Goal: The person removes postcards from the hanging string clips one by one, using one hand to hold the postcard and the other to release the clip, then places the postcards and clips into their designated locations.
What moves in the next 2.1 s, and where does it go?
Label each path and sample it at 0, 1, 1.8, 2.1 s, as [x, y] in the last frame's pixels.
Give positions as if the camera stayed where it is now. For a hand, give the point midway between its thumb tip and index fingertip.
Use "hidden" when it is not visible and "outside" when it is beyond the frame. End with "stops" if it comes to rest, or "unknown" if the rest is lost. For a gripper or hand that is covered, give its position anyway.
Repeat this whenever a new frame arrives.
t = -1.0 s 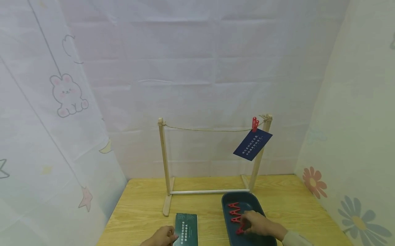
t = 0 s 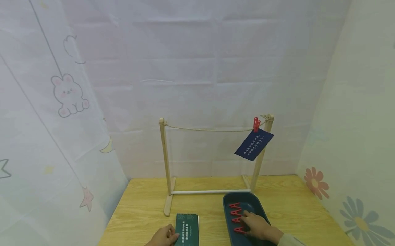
left hand: [181, 238] [180, 235] [186, 212] [188, 211]
right hand: [248, 234] [248, 216] [261, 160] [264, 136]

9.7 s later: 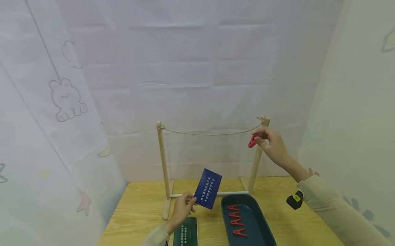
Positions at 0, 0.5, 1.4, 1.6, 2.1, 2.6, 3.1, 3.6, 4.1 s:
navy blue postcard with white text: [208, 189] [200, 195] [191, 208] [187, 211] [185, 220] [185, 229] [185, 233] stops
red plastic clip: [253, 141] [253, 174] [247, 208] [245, 216] [242, 228] [241, 229] [242, 233] [240, 241] [243, 244]
left hand: [199, 199] [194, 206] [184, 219] [181, 223] [178, 233] [177, 242] outside stops
right hand: [259, 137] [256, 172] [250, 210] [248, 217] [247, 229] [248, 230] [249, 234] [248, 243] [249, 245]

